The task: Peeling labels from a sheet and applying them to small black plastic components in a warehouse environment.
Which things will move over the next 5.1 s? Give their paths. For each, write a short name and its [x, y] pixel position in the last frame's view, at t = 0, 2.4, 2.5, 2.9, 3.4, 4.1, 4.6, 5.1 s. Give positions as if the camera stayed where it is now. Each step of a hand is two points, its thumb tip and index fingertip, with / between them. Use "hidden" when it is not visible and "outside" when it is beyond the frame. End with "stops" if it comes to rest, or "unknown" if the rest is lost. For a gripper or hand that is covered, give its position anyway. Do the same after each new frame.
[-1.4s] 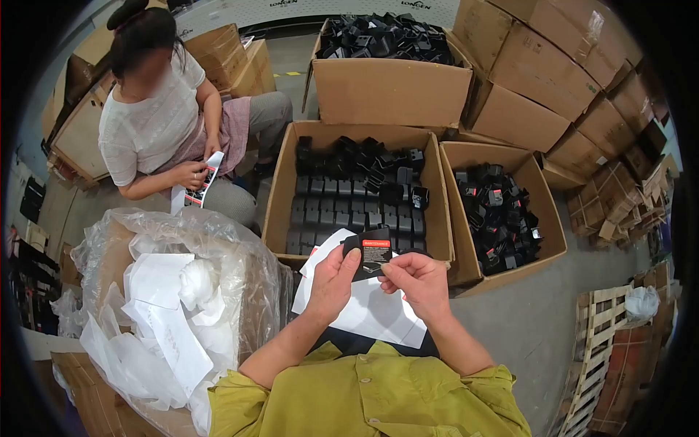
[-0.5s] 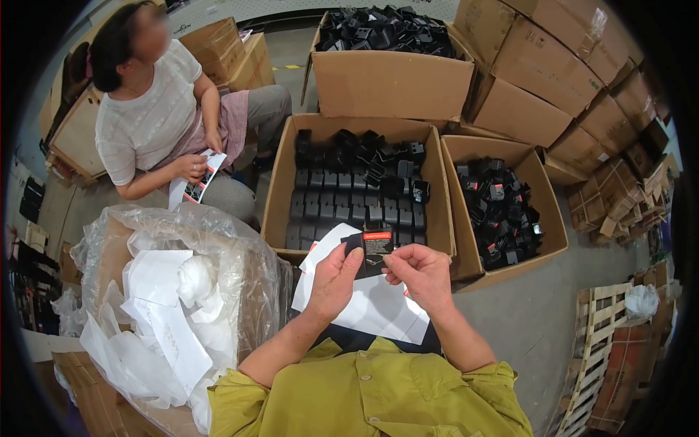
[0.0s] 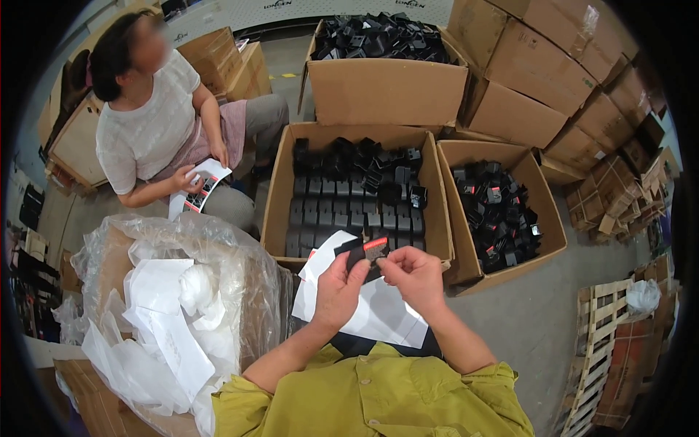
white label backing sheet: [367, 303] [367, 303] [367, 303] [356, 297] [364, 302] [370, 273] [352, 262] [355, 265]
red and black label: hidden [398, 288] [398, 288] [398, 288] [398, 288] [397, 287] [400, 281] [418, 290]
red and black label: hidden [421, 306] [421, 306] [421, 306] [421, 306] [415, 311] [414, 299] [414, 287]
red and black label: hidden [412, 315] [412, 315] [412, 315] [412, 315] [400, 329] [403, 312] [406, 306]
right hand: [381, 264]/[386, 263] [458, 251]/[458, 243] [456, 251]/[456, 244] [405, 271]/[408, 255] [390, 283]/[385, 267] [397, 276]/[395, 258] [391, 284]/[393, 274] [391, 285]/[391, 281]

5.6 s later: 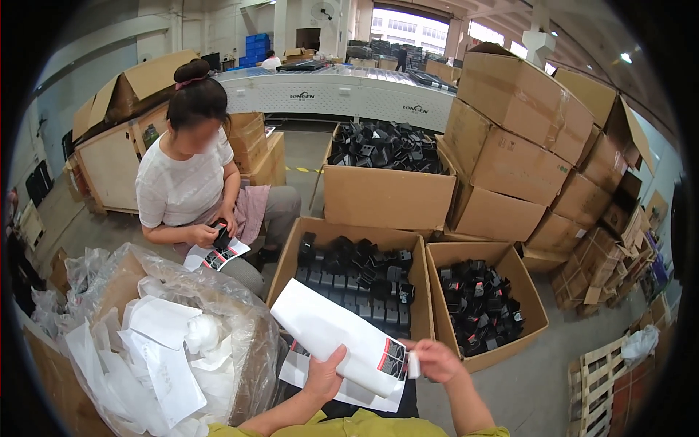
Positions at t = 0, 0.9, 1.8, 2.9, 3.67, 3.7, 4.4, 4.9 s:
white label backing sheet: [339, 335] [348, 381] [354, 376] [351, 375] [350, 382] stops
red and black label: [413, 365] [421, 353] [398, 303] [394, 272] [360, 327] [363, 321] [367, 332] [365, 330]
black plastic component: hidden hidden hidden [371, 296] [349, 322] [346, 322] [357, 334] [357, 336]
red and black label: [395, 350] [398, 365] stops
left hand: [343, 349]/[339, 334] [369, 378]/[372, 364] [351, 338]/[345, 314] [345, 346]/[343, 329] [345, 320]/[351, 315] [344, 322]/[346, 313] [351, 336]/[355, 324] [350, 336]/[355, 325]
right hand: [417, 352]/[415, 353] [428, 346]/[429, 349] [401, 315]/[402, 312] [374, 306]/[390, 282] [375, 354]/[361, 344] [378, 353]/[370, 337] [375, 339]/[372, 340] [373, 336]/[370, 339]

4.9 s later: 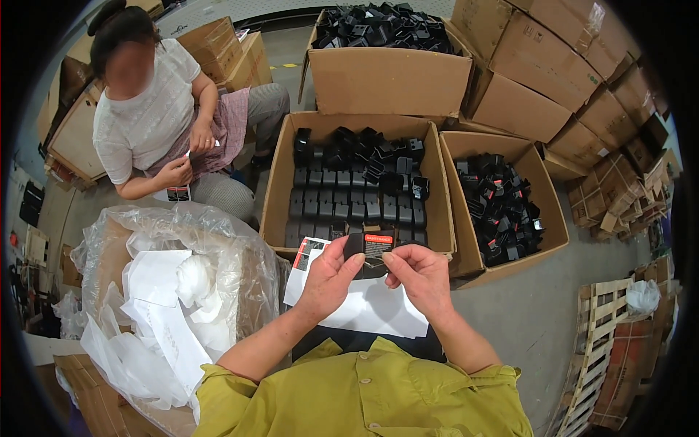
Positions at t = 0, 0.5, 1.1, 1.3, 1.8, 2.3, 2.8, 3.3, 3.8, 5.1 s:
white label backing sheet: [366, 304] [366, 304] [366, 304] [366, 304] [366, 304] [364, 294] [363, 299] [350, 236] [307, 225] [356, 279]
red and black label: [378, 249] [377, 249] [368, 249] [377, 254] [412, 248] hidden hidden hidden hidden hidden
black plastic component: [368, 256] [367, 255] [358, 257] [367, 258] [404, 250] hidden hidden hidden hidden hidden
red and black label: [416, 276] [416, 276] [416, 276] [416, 276] [416, 276] [416, 276] [414, 283] [412, 290] hidden [377, 259]
red and black label: [417, 293] [417, 293] [417, 293] [417, 293] [417, 293] [417, 293] [417, 293] [392, 304] hidden [404, 291]
left hand: [359, 257]/[364, 240] [363, 259]/[364, 241] [362, 262]/[362, 244] [359, 259]/[366, 247] [380, 252]/[378, 235] [342, 268]/[338, 254] [340, 274]/[336, 260] [378, 280]/[378, 261] [372, 271]/[369, 264] [367, 266]/[357, 239]
right hand: [389, 256]/[386, 260] [387, 254]/[386, 259] [379, 253]/[392, 248] [368, 267]/[380, 235] [426, 232]/[415, 233] [410, 257]/[414, 240] [397, 268]/[398, 263] [407, 244]/[404, 244] [383, 288]/[387, 281] [394, 257]/[395, 256]

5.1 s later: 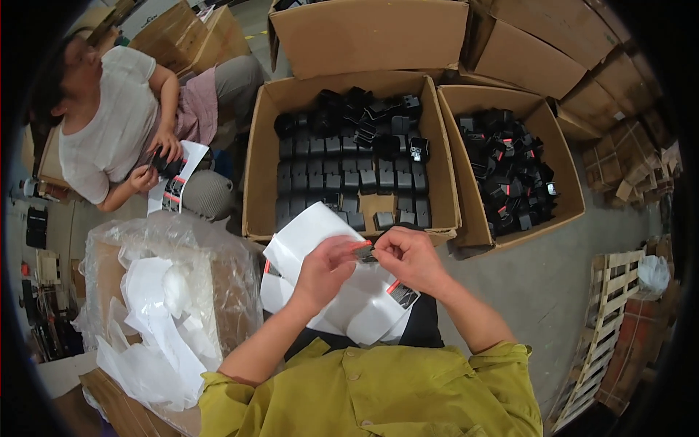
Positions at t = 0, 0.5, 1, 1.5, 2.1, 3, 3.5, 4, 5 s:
white label backing sheet: [339, 279] [336, 271] [327, 272] [340, 276] [340, 276] [340, 276] [340, 276] [340, 276] [331, 263]
red and black label: [364, 251] [412, 135] [398, 133] [371, 130] [335, 298] [353, 263] [350, 258] [341, 254] hidden
black plastic component: hidden hidden [408, 169] [370, 196] [336, 259] [337, 279] [333, 278] [319, 272] hidden
left hand: [351, 263]/[337, 231] [346, 269]/[331, 236] [348, 261]/[336, 233] [367, 227]/[361, 188] [317, 266]/[335, 260] [323, 279]/[339, 264] [322, 279]/[336, 263] [321, 283]/[326, 267] [304, 248]/[278, 219]
right hand: [381, 252]/[383, 250] [420, 159]/[416, 136] [410, 159]/[413, 139] [393, 183]/[385, 138] [346, 310]/[347, 304] [363, 279]/[365, 279] [358, 273]/[362, 273] [354, 266]/[376, 239] [446, 205]/[452, 190]

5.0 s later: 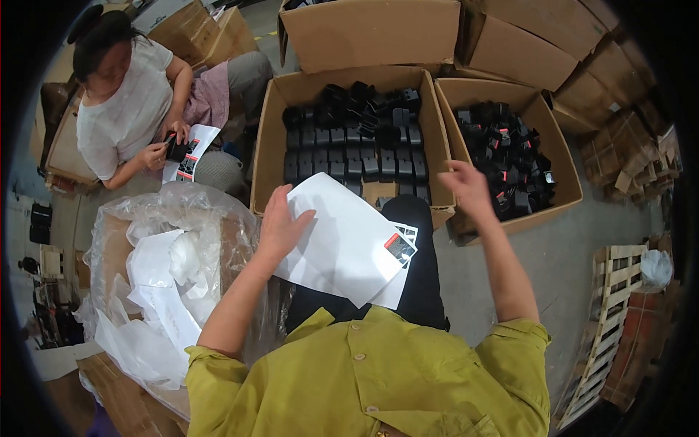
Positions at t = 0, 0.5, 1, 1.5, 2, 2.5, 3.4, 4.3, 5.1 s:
white label backing sheet: [336, 237] [336, 242] [334, 199] [294, 182] [279, 179] [328, 159] [163, 369] hidden hidden
red and black label: [399, 247] [391, 256] [380, 262] [354, 233] [374, 212] [332, 242] [363, 212] [422, 180] [447, 215]
black plastic component: [387, 204] [387, 204] [387, 204] [387, 204] [387, 204] [387, 204] [387, 204] [387, 204] [389, 218]
left hand: [311, 214]/[287, 188] [307, 242]/[282, 214] [316, 248]/[291, 219] [317, 221]/[318, 207] [310, 215]/[310, 203] [338, 219]/[332, 203] [184, 367]/[174, 354] [339, 167]/[342, 159] [375, 222]/[377, 220]
right hand: [445, 179]/[450, 167] [360, 212]/[360, 186] [358, 192]/[362, 169] [359, 237]/[361, 225] [389, 202]/[387, 202] [353, 238]/[344, 224] [375, 216]/[378, 216] [414, 202]/[422, 178] [445, 212]/[451, 200]

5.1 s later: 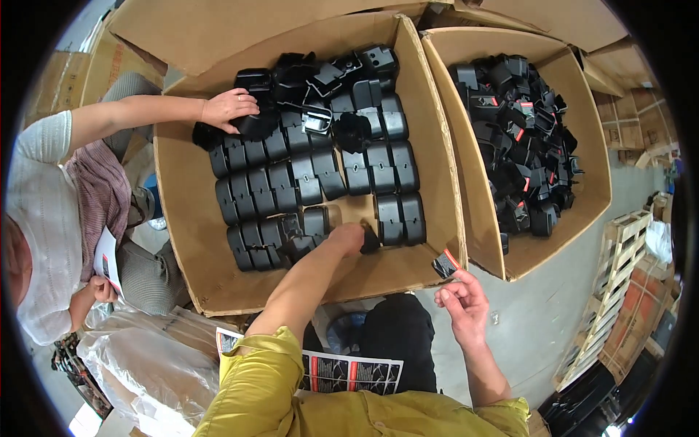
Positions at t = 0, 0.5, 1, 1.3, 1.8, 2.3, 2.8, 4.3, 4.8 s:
white sheet with rows of labels: [328, 374] [328, 374] [328, 374] [328, 374] [328, 374] [328, 374] [328, 374] [302, 360] [299, 351]
red and black label: [446, 263] [462, 237] outside outside outside outside outside hidden hidden
black plastic component: [368, 238] [405, 348] outside outside outside outside outside [564, 236] hidden
left hand: [350, 250]/[353, 241] [411, 319]/[420, 276] outside/[343, 423] outside unknown
right hand: [444, 294]/[454, 271] [401, 332]/[462, 248] outside outside outside outside outside [551, 234]/[541, 232] [350, 337]/[355, 302]

